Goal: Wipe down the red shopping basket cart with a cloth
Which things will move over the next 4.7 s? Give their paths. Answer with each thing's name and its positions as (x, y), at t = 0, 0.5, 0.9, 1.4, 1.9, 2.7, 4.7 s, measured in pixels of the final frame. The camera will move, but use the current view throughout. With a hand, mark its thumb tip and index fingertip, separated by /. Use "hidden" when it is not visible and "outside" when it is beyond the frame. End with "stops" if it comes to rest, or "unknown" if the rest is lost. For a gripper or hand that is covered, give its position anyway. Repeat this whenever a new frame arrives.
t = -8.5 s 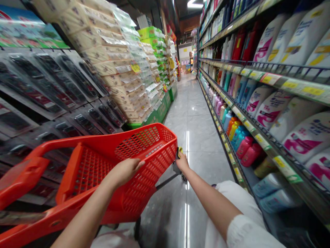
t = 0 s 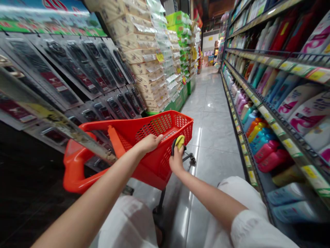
red shopping basket cart: (144, 148) (148, 145) (146, 145) (145, 145) (150, 145) (148, 141) (147, 145)
yellow and gray cloth: (178, 143) (172, 139) (166, 144) (158, 166) (182, 137) hidden (180, 134)
left hand: (163, 136)/(160, 147) (162, 127)/(161, 138) unknown
right hand: (174, 157)/(173, 145) (166, 156)/(167, 138) (166, 161)/(160, 145) (161, 171)/(156, 174) (176, 147)/(176, 135) unknown

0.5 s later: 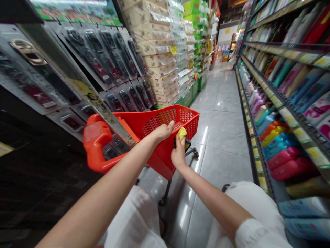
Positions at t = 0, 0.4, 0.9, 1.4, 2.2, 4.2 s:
yellow and gray cloth: (181, 135) (175, 139) (165, 160) (191, 133) hidden (189, 130)
right hand: (174, 151)/(176, 133) (174, 156)/(169, 139) (168, 166)/(163, 167) (185, 143)/(185, 131) unknown

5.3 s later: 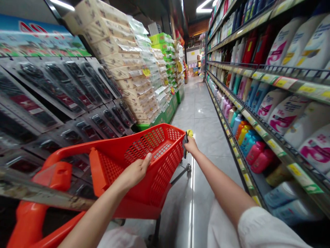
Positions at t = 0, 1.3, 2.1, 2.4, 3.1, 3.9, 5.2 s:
red shopping basket cart: (137, 169) (137, 167) (123, 176) (112, 201) (81, 225) (74, 195) (107, 172)
yellow and gray cloth: (188, 138) (188, 139) (167, 141) (134, 167) (124, 169) (129, 173) hidden
left hand: (152, 155)/(151, 171) (150, 151)/(153, 166) (148, 161)/(147, 171) outside/(30, 203) outside/(73, 178) (50, 150)/(91, 168) (74, 138)/(105, 155)
right hand: (184, 144)/(182, 139) (185, 148)/(184, 142) (171, 155)/(164, 149) (145, 184)/(138, 176) (128, 190)/(116, 171) (125, 191)/(122, 183) unknown

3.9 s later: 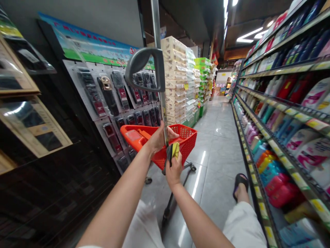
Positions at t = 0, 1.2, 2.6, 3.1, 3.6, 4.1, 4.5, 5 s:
red shopping basket cart: (165, 145) (178, 140) (166, 146) (170, 147) (168, 150) (167, 147) (168, 145) (171, 143)
yellow and gray cloth: (173, 152) hidden (168, 46) (128, 77) (157, 84) (172, 146) (178, 142) (182, 149)
left hand: (163, 120)/(174, 135) (167, 117)/(179, 131) (162, 124)/(170, 122) (161, 123)/(173, 123) (155, 125)/(172, 123) (155, 123)/(172, 125) (164, 117)/(172, 122) (165, 116)/(173, 123)

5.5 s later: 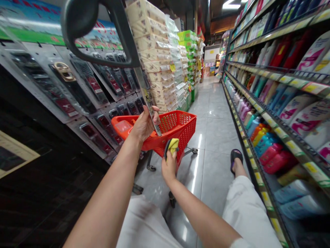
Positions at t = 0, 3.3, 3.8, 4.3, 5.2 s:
red shopping basket cart: (162, 134) (173, 128) stops
yellow and gray cloth: (172, 147) (186, 154) (179, 153) (170, 150) (169, 134)
right hand: (164, 158)/(163, 149) (182, 158)/(181, 153) unknown

